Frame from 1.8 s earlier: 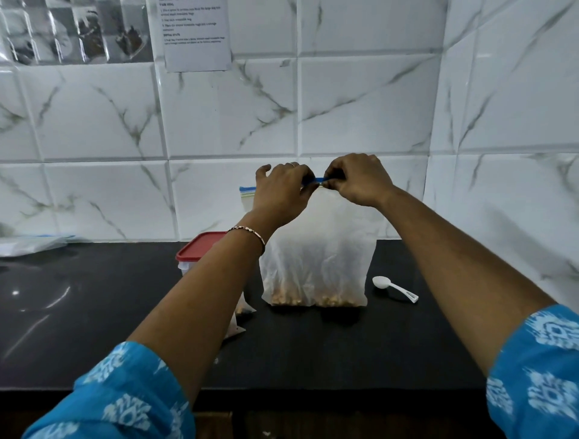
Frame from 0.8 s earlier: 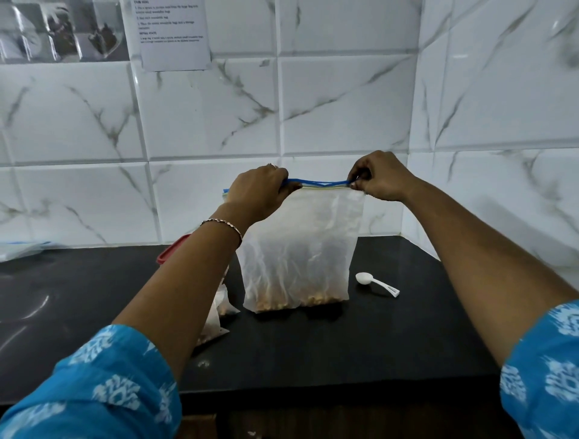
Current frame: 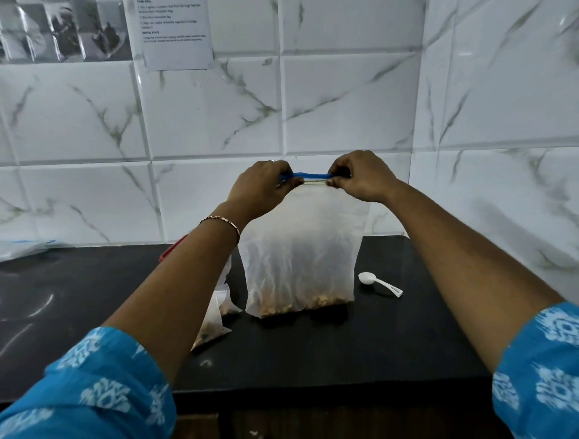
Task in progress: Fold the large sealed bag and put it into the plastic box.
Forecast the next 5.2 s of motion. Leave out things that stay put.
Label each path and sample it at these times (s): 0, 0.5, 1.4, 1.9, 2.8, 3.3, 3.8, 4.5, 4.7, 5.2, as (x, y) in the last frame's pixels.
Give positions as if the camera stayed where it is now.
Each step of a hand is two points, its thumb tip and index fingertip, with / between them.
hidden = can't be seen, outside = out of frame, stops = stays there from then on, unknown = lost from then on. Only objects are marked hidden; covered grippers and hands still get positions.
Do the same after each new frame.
large zip bag with blue seal: (301, 246) (303, 247) (289, 218) (292, 238) (292, 243) (292, 283) (292, 282) (296, 255) (298, 250) (300, 243)
left hand: (300, 177)/(287, 179) (304, 178)/(290, 182) (271, 185)/(262, 171) (277, 230)/(263, 221) (241, 221)/(243, 231) (243, 268)/(238, 250) (279, 306)/(280, 272) (280, 269)/(285, 258) (281, 268)/(287, 253) (286, 268)/(289, 252)
right hand: (328, 181)/(329, 178) (338, 182)/(336, 183) (322, 181)/(321, 172) (318, 221)/(321, 217) (338, 210)/(336, 223) (331, 270)/(346, 249) (300, 306)/(302, 272) (312, 267)/(303, 256) (316, 265)/(304, 251) (310, 265)/(305, 249)

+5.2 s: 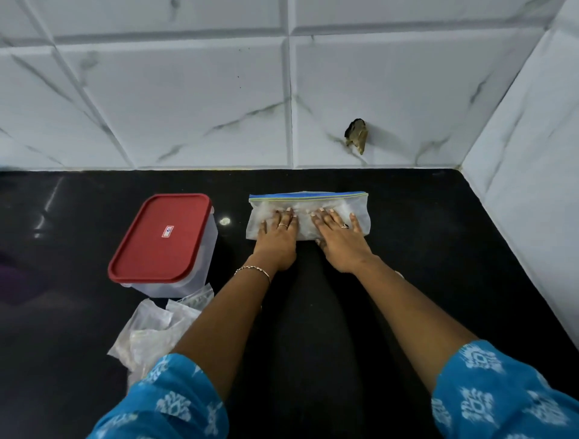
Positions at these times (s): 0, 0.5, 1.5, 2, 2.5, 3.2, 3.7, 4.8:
red plastic lid: (163, 236) (163, 236) (163, 236) (163, 236) (166, 236) (160, 233) (141, 220) (308, 303)
left hand: (288, 240)/(293, 212) (339, 288)/(344, 257) (252, 277)/(253, 247) (178, 287)/(92, 257) (198, 277)/(103, 251) (197, 279)/(101, 256) (194, 277)/(93, 255) (246, 318)/(269, 283)
right hand: (319, 238)/(315, 210) (395, 291)/(402, 262) (279, 270)/(278, 249) (148, 287)/(151, 251) (193, 266)/(175, 249) (176, 260)/(171, 251) (158, 219)/(155, 214) (332, 252)/(325, 264)

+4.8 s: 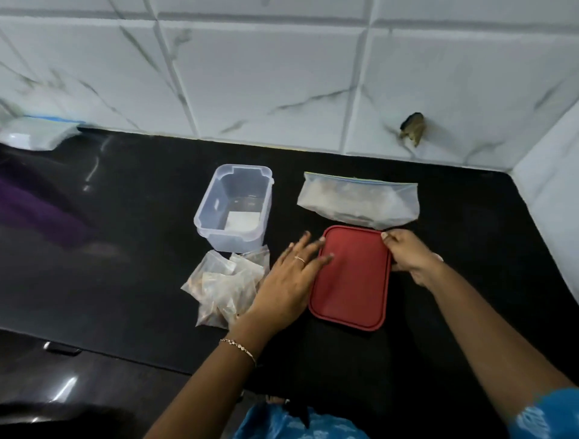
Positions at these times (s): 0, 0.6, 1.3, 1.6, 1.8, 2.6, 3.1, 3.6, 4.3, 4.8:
large zip bag with blue seal: (359, 201) (351, 199) (357, 198) (323, 170) (270, 151) (218, 136) (219, 138) (232, 178) (241, 193) (247, 195)
red plastic lid: (351, 276) (346, 289) stops
left hand: (305, 276)/(326, 250) (346, 207)/(349, 211) (349, 192)/(342, 186) (304, 160)/(320, 157) (247, 118)/(258, 132) (195, 105)/(202, 116) (191, 105)/(194, 111) (211, 148)/(215, 158) (230, 194)/(238, 164) (242, 221)/(243, 189)
right hand: (381, 234)/(373, 243) (391, 188)/(391, 178) (354, 187)/(361, 196) (331, 154)/(325, 159) (279, 133)/(273, 137) (232, 139)/(229, 126) (234, 151)/(231, 144) (249, 197)/(257, 186) (261, 206)/(234, 149) (243, 225)/(248, 211)

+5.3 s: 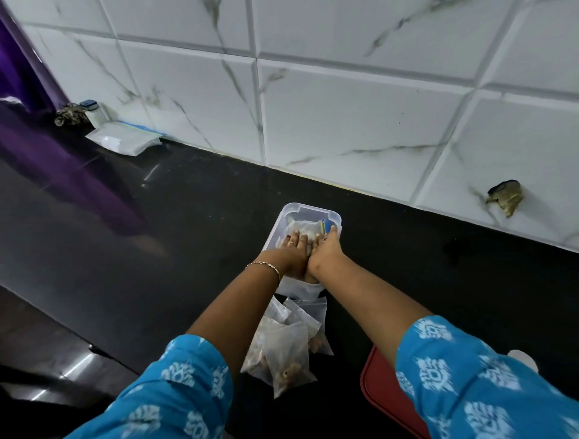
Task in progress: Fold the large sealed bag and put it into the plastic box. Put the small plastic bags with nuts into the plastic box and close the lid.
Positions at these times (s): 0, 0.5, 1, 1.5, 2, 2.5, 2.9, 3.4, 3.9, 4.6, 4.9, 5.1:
large zip bag with blue seal: (308, 235) (304, 253) (310, 266) stops
small clear bag of nuts: (289, 357) (289, 357) (289, 357) (287, 364) (297, 364) (316, 341) (333, 213) (312, 225) (305, 227) (307, 231) (308, 237) (308, 237)
small clear bag of nuts: (256, 360) (256, 360) (256, 361) (256, 362) (265, 354) (269, 331) (283, 230) (299, 243) (302, 246) (299, 246) (293, 254) (293, 254)
left hand: (309, 273)/(307, 234) (302, 242)/(302, 238) (264, 312)/(262, 310) (268, 365)/(254, 348) (266, 338)/(261, 311) (258, 319)/(249, 325) (273, 212)/(268, 214) (297, 218)/(290, 201) (295, 247)/(303, 240) (292, 249)/(293, 244) (272, 251)/(276, 248) (260, 300)/(257, 293)
right hand: (340, 245)/(322, 234) (306, 252)/(315, 244) (325, 335)/(332, 330) (292, 347)/(301, 328) (315, 349)/(310, 347) (330, 315)/(328, 313) (353, 201)/(352, 194) (321, 214)/(320, 208) (323, 232)/(309, 221) (318, 226)/(306, 218) (335, 262)/(336, 254) (323, 314)/(337, 308)

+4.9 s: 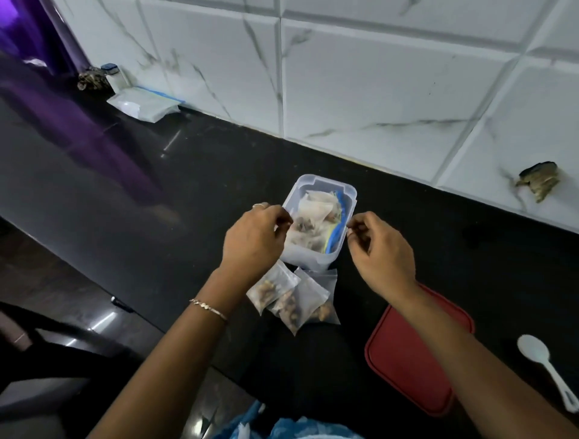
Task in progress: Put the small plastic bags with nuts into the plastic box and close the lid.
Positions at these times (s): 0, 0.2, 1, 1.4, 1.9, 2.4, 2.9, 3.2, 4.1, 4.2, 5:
small clear bag of nuts: (271, 287) (271, 287) (260, 284) (262, 238) (305, 222) (302, 228) (311, 235) (314, 238) (298, 233) stops
small clear bag of nuts: (299, 300) (299, 300) (296, 306) (330, 243) (355, 196) (320, 210) (323, 217) (323, 219) (317, 237) stops
small clear bag of nuts: (324, 299) (324, 299) (324, 299) (324, 299) (324, 299) (324, 299) (324, 299) (324, 299) (314, 304) (312, 311) (318, 202)
left hand: (286, 219)/(290, 217) (272, 267)/(269, 260) (259, 275)/(248, 278) (256, 221)/(242, 211) (297, 205)/(301, 193) (285, 192)/(288, 183) (312, 229)/(314, 211) (319, 233)/(312, 217) (303, 309)/(293, 288) (297, 308)/(288, 291) (299, 191)/(306, 187)
right hand: (349, 234)/(350, 226) (333, 284)/(348, 279) (311, 298)/(316, 298) (357, 223)/(360, 220) (382, 177)/(383, 175) (342, 194)/(339, 189) (334, 211)/(334, 198) (322, 224)/(328, 216) (325, 300)/(331, 295) (322, 307)/(331, 293) (332, 185)/(335, 187)

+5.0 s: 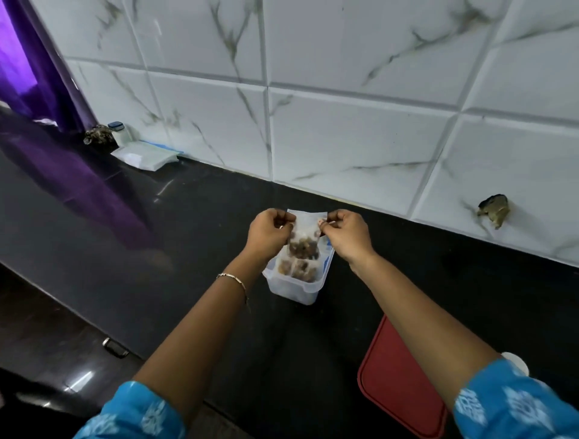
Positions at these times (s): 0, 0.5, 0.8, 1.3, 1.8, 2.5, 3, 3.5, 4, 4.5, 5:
red plastic lid: (404, 380) (404, 380) (404, 380) (404, 380) (404, 380) (404, 380) (404, 380) (404, 380) (409, 366) (391, 319) (303, 243)
white plastic spoon: (517, 365) (517, 365) (517, 365) (517, 365) (527, 383) (409, 264) (308, 239) (312, 240) (312, 240) (312, 240) hidden
left hand: (288, 227)/(294, 223) (305, 243)/(306, 226) (302, 249)/(305, 245) (372, 251)/(379, 238) (428, 349)/(420, 323) (371, 307)/(371, 303) (323, 296)/(324, 295) (360, 326)/(348, 303) (375, 337)/(368, 319) (395, 308)/(384, 285) (284, 223)/(276, 212)
right hand: (317, 220)/(320, 222) (315, 236)/(315, 221) (314, 247)/(315, 244) (387, 257)/(389, 240) (526, 393)/(546, 380) (418, 270)/(408, 263) (313, 239)/(304, 228) (397, 281)/(394, 268) (417, 353)/(444, 343) (373, 281)/(368, 271) (326, 221)/(343, 207)

